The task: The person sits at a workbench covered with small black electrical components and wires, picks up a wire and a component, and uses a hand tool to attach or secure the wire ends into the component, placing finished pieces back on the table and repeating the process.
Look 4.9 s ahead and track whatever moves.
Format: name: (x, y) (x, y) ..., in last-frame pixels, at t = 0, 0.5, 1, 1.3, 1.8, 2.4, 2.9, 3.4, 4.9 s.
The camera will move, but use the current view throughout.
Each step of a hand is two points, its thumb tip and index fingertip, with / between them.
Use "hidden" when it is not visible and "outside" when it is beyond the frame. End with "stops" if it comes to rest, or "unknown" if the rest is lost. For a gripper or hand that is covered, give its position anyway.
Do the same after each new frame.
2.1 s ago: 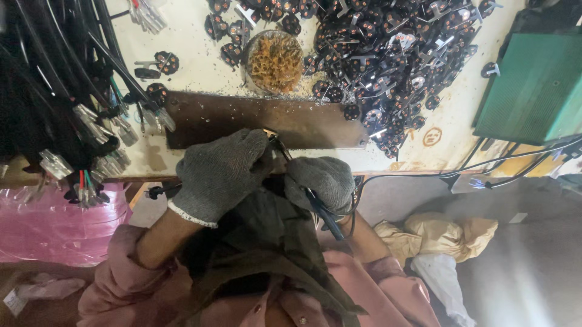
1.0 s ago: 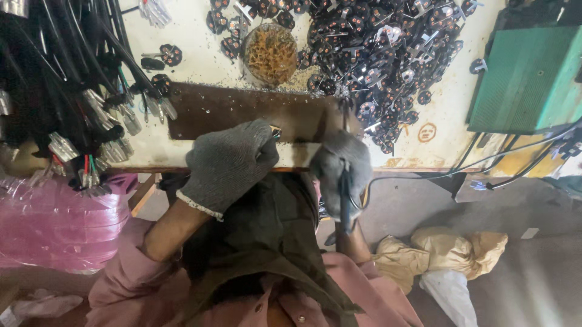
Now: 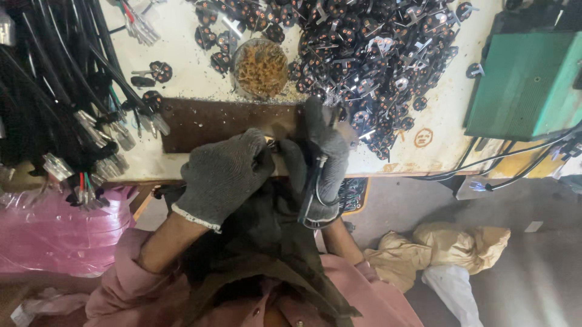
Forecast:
soldering iron with blue handle: (320, 165) (319, 178) (317, 178) (318, 187) (327, 172) (331, 165) (305, 168) (309, 167) (327, 187)
black cable with red and green wires: (176, 189) (250, 159) (262, 151) (259, 154) (270, 155) (234, 34) (268, 163) (273, 149) (180, 189)
round black switch component with metal lever: (271, 143) (263, 126) (268, 139) (268, 147) (276, 137) (226, 27) (274, 144) (282, 134) (280, 135)
left hand: (268, 155)/(261, 149) (257, 163)/(248, 143) (256, 171)/(256, 158) (254, 173)/(255, 165) (265, 168)/(266, 166) (247, 77)/(239, 61) (263, 182)/(264, 171) (264, 158)/(265, 143) (269, 143)/(266, 142)
right hand: (288, 143)/(299, 122) (276, 161)/(285, 147) (287, 163)/(291, 148) (281, 168)/(280, 154) (283, 163)/(293, 151) (301, 143)/(310, 136) (290, 152)/(286, 136) (288, 146)/(294, 122) (303, 169)/(315, 141)

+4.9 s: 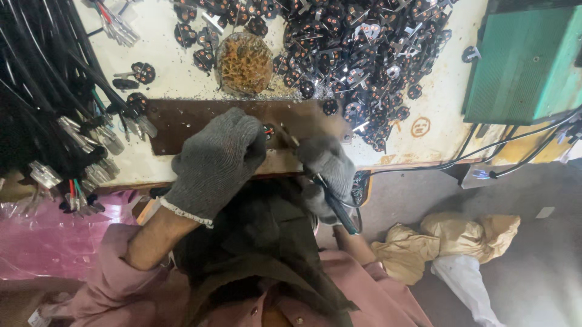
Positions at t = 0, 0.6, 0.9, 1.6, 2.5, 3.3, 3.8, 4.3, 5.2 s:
soldering iron with blue handle: (320, 181) (317, 180) (311, 187) (319, 181) (307, 185) (341, 170) (346, 159) (313, 163) (306, 168)
black cable with red and green wires: (166, 191) (171, 188) (177, 191) (176, 199) (176, 198) (170, 193) (143, 199) (140, 201) (170, 192)
round black switch component with metal lever: (267, 131) (269, 136) (269, 132) (271, 134) (272, 132) (264, 133) (226, 134) (225, 134) (270, 147)
left hand: (256, 139)/(253, 139) (264, 145)/(255, 136) (268, 149)/(260, 136) (271, 153)/(262, 137) (271, 153)/(266, 134) (262, 148)/(255, 133) (220, 138)/(217, 144) (220, 146)/(217, 148) (262, 170)/(255, 153)
right hand: (294, 164)/(305, 134) (292, 169)/(299, 148) (292, 173)/(295, 153) (300, 167)/(303, 152) (289, 171)/(291, 162) (326, 171)/(328, 170) (329, 126)/(344, 116) (298, 148)/(300, 127) (291, 150)/(294, 137)

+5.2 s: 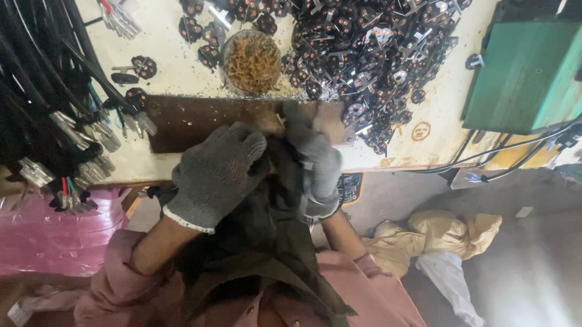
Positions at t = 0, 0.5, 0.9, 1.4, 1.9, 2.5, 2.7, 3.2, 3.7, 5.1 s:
soldering iron with blue handle: (306, 168) (344, 153) (331, 154) (322, 158) (351, 185) (317, 180) (320, 193) (319, 188) (321, 173) (312, 186)
black cable with red and green wires: (167, 190) (392, 12) hidden hidden hidden hidden hidden hidden hidden hidden
round black switch component with metal lever: (286, 116) (287, 114) (288, 111) (288, 111) (288, 111) (288, 111) (288, 111) (288, 111) (288, 111) (265, 130)
black cable with red and green wires: hidden hidden hidden (26, 115) (259, 171) (254, 167) (265, 173) (262, 182) (268, 167) (158, 193)
left hand: (262, 169)/(255, 151) (328, 139)/(318, 118) (105, 54)/(12, 5) (120, 164)/(53, 98) (246, 183)/(244, 179) (244, 178)/(240, 167) (246, 193)/(247, 175) (249, 187)/(256, 180) (262, 178)/(260, 173) (255, 147)/(251, 135)
right hand: (292, 149)/(295, 136) (325, 133)/(333, 132) (304, 134)/(306, 136) (302, 141)/(306, 131) (323, 167)/(325, 157) (270, 177)/(271, 168) (271, 179)/(270, 170) (288, 174)/(301, 147) (276, 171)/(285, 155) (290, 182)/(292, 170)

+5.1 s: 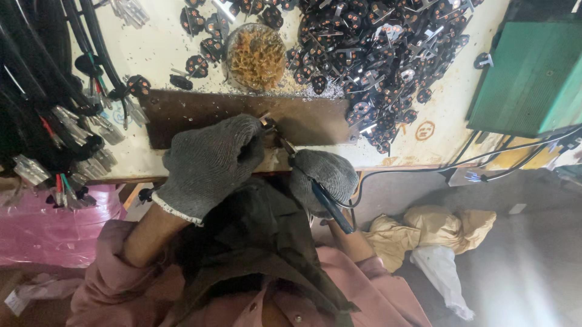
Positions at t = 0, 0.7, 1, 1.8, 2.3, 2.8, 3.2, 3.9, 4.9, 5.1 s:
soldering iron with blue handle: (315, 183) (312, 183) (309, 183) (336, 158) (340, 158) (285, 188) (299, 181) (316, 171) (325, 165) (328, 169)
round black switch component with metal lever: (268, 126) (268, 124) (269, 127) (268, 122) (267, 124) (264, 120) (264, 119) (264, 118) (254, 130) (249, 124)
black cable with red and green wires: (158, 189) (162, 188) (162, 188) (159, 187) (161, 187) (162, 186) (163, 185) (168, 190) (264, 148) (258, 147)
left hand: (258, 143)/(254, 131) (265, 143)/(258, 129) (265, 147)/(257, 134) (262, 135)/(258, 129) (266, 142)/(261, 129) (262, 126)/(248, 129) (262, 127)/(249, 129) (263, 128)/(248, 129) (262, 161)/(263, 150) (254, 150)/(252, 144)
right hand: (292, 179)/(295, 166) (291, 172)/(296, 162) (287, 173)/(288, 163) (316, 155)/(307, 148) (306, 129)/(313, 119) (267, 158)/(268, 152) (273, 160)/(271, 150) (275, 154)/(277, 145) (283, 156)/(282, 149) (294, 154)/(292, 142)

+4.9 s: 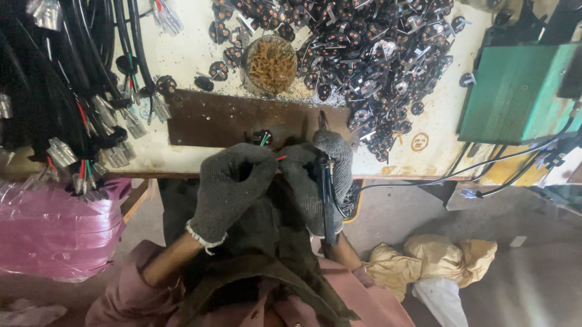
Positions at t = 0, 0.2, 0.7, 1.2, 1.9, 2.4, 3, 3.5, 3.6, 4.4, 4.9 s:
soldering iron with blue handle: (327, 174) (330, 178) (334, 178) (306, 173) (308, 171) (330, 187) (308, 199) (316, 195) (310, 196) (315, 189) (337, 170)
round black switch component with metal lever: (263, 138) (261, 127) (231, 66) (281, 146) (281, 141) (279, 138) (279, 139) (281, 141) (279, 140) (280, 139) (258, 136)
black cable with red and green wires: (270, 156) (266, 150) (235, 89) (273, 173) (184, 189) hidden hidden hidden hidden hidden hidden
left hand: (269, 167)/(270, 157) (263, 152)/(262, 146) (255, 99)/(249, 93) (276, 175)/(276, 164) (272, 151)/(272, 137) (270, 148)/(270, 138) (273, 158)/(274, 142) (274, 155)/(274, 138) (272, 156)/(274, 140) (275, 159)/(273, 143) (252, 148)/(248, 138)
right hand: (288, 165)/(287, 158) (298, 163)/(296, 152) (304, 155)/(304, 144) (301, 157)/(294, 144) (301, 156)/(294, 138) (307, 161)/(309, 146) (291, 184)/(294, 178) (296, 183)/(299, 175) (296, 186)/(296, 174) (295, 165)/(299, 161) (321, 135)/(327, 132)

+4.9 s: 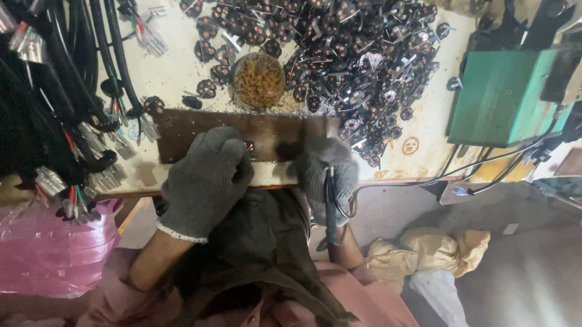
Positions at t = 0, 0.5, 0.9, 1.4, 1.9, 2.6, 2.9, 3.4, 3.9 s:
soldering iron with blue handle: (329, 177) (342, 185) (311, 172) (347, 188) (319, 173) (327, 169) (336, 167) (372, 211) (313, 183)
round black switch component with metal lever: (248, 147) (248, 146) (248, 145) (272, 149) (260, 158) hidden hidden hidden hidden
black cable with red and green wires: hidden hidden hidden hidden (226, 173) outside hidden hidden hidden
black cable with red and green wires: hidden hidden hidden hidden hidden hidden (229, 120) (239, 166) (255, 182)
left hand: (242, 159)/(238, 150) (241, 152)/(239, 148) (239, 151)/(237, 147) (266, 161)/(264, 151) (228, 188)/(220, 159) (58, 1)/outside (205, 164)/(202, 144) (238, 175)/(237, 173) (247, 195)/(246, 180)
right hand: (311, 142)/(317, 140) (301, 143)/(313, 144) (301, 157)/(302, 140) (317, 150)/(312, 148) (289, 154)/(306, 133) (300, 141)/(305, 127) (326, 151)/(334, 132) (345, 182)/(332, 186) (274, 186)/(294, 158)

